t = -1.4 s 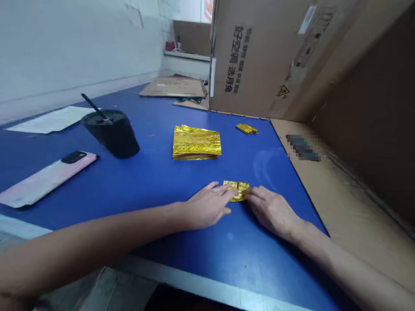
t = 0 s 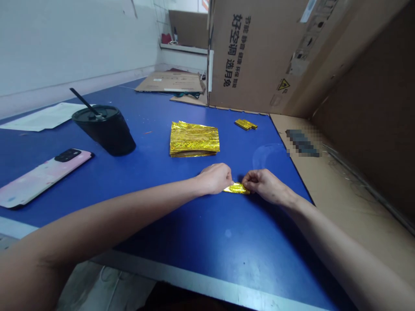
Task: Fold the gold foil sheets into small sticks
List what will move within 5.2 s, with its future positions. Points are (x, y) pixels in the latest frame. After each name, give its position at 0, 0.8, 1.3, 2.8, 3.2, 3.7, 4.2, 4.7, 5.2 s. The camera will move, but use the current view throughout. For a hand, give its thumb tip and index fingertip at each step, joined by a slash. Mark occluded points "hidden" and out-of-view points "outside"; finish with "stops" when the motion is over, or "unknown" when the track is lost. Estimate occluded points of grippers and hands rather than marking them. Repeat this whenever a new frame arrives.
folded gold foil sheet: (236, 188) (236, 191) (246, 188) (241, 201) (236, 174) (235, 178) (233, 175) (232, 179) (231, 180)
left hand: (231, 183)/(229, 185) (236, 187)/(231, 187) (239, 185)/(236, 188) (241, 187)/(239, 191) (232, 174)/(232, 167) (229, 173)/(230, 173) (231, 172)/(231, 174) stops
right hand: (248, 186)/(245, 188) (246, 184)/(244, 188) (256, 183)/(250, 182) (247, 183)/(249, 190) (246, 167)/(246, 173) (244, 174)/(241, 176) (239, 178)/(239, 177) (240, 177)/(240, 180) (239, 178)/(236, 179)

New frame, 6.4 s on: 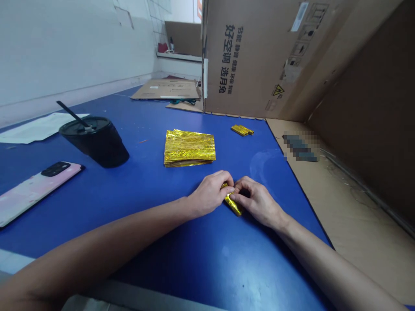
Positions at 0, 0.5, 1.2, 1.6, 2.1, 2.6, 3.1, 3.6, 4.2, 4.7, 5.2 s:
folded gold foil sheet: (231, 200) (228, 200) (229, 199) (234, 188) (239, 184) (238, 180) (235, 178) (236, 180) (236, 184) stops
left hand: (231, 188)/(231, 189) (233, 184)/(235, 182) (233, 182)/(233, 177) (239, 182)/(231, 183) (243, 194)/(238, 186) (240, 190)/(237, 185) (239, 183)/(235, 188) (241, 186)/(234, 191) (235, 190)/(233, 193) (230, 188)/(229, 194) (232, 189)/(229, 194)
right hand: (233, 194)/(236, 197) (230, 192)/(231, 200) (229, 190)/(233, 202) (236, 184)/(234, 192) (239, 183)/(238, 192) (240, 182)/(241, 194) (239, 184)/(237, 194) (237, 185)/(241, 191) (240, 184)/(240, 193) (242, 180)/(237, 190) (239, 187)/(239, 186)

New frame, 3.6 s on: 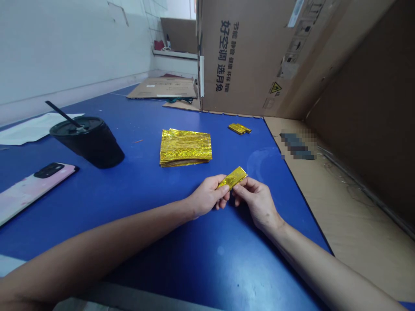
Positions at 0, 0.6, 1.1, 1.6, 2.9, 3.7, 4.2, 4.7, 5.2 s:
folded gold foil sheet: (232, 180) (232, 183) (231, 182) (230, 183) (229, 184) (227, 187) (227, 188) (227, 190) (229, 183)
left hand: (236, 186)/(230, 190) (231, 189)/(229, 193) (226, 187)/(225, 193) (228, 188)/(225, 193) (230, 191)/(224, 195) (227, 192)/(225, 196) (232, 197)/(229, 199) (228, 198)/(224, 200) (225, 188)/(222, 188)

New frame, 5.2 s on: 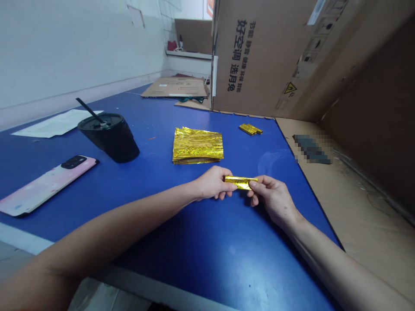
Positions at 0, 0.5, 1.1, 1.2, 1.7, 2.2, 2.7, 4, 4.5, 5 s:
folded gold foil sheet: (241, 182) (241, 179) (242, 180) (242, 180) (241, 182) (241, 185) (237, 186) (238, 186) (238, 188) (239, 191)
left hand: (237, 187)/(233, 186) (233, 179)/(231, 183) (232, 176)/(228, 185) (233, 178)/(229, 185) (236, 181)/(235, 169) (243, 187)/(248, 185) (239, 184)/(239, 185) (241, 186)/(241, 182) (239, 188)/(244, 185) (240, 187)/(242, 187)
right hand: (249, 181)/(252, 186) (250, 179)/(251, 184) (251, 179)/(252, 183) (251, 180)/(252, 183) (248, 181)/(252, 186) (249, 181)/(249, 176) (245, 187)/(247, 184) (247, 187)/(248, 184) (245, 187)/(246, 189) (245, 187)/(248, 189)

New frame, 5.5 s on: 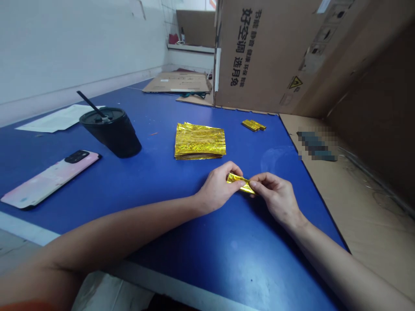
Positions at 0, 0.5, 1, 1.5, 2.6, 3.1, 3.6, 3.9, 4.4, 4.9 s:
folded gold foil sheet: (241, 184) (241, 185) (241, 186) (241, 186) (241, 187) (241, 189) (242, 191) (242, 189) (244, 185) (247, 196)
left hand: (243, 182)/(241, 178) (243, 182)/(239, 182) (242, 182)/(237, 182) (241, 183)/(237, 183) (241, 183)/(238, 185) (241, 184)/(238, 185) (241, 186)/(238, 187) (242, 185)/(240, 178) (243, 180)/(240, 182) (243, 184)/(241, 186)
right hand: (249, 182)/(251, 185) (252, 183)/(250, 185) (251, 184)/(249, 187) (250, 185)/(249, 185) (248, 185)/(248, 189) (246, 185)/(251, 188) (245, 187)/(245, 189) (246, 186)/(247, 190) (251, 183)/(249, 185) (246, 188)/(246, 195)

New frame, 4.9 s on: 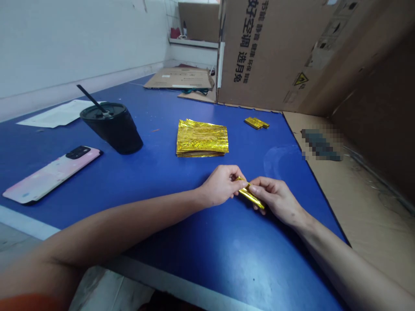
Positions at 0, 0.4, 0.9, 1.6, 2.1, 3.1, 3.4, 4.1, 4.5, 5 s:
folded gold foil sheet: (250, 194) (249, 186) (247, 189) (250, 185) (254, 190) (257, 193) (256, 193) (257, 192) (255, 191) (253, 190)
left hand: (246, 183)/(243, 184) (252, 180)/(246, 180) (248, 184)/(245, 181) (249, 198)/(248, 197) (250, 196)/(256, 182) (258, 196)/(256, 190) (257, 196)/(257, 188) (258, 197)/(260, 187) (252, 196)/(259, 187) (253, 200)/(260, 188)
right hand: (249, 186)/(249, 193) (253, 181)/(251, 188) (250, 185)/(253, 195) (255, 183)/(255, 189) (259, 183)/(257, 190) (265, 200)/(261, 186) (264, 202)/(258, 193) (267, 200)/(261, 192) (270, 201)/(261, 193) (270, 204)/(257, 195)

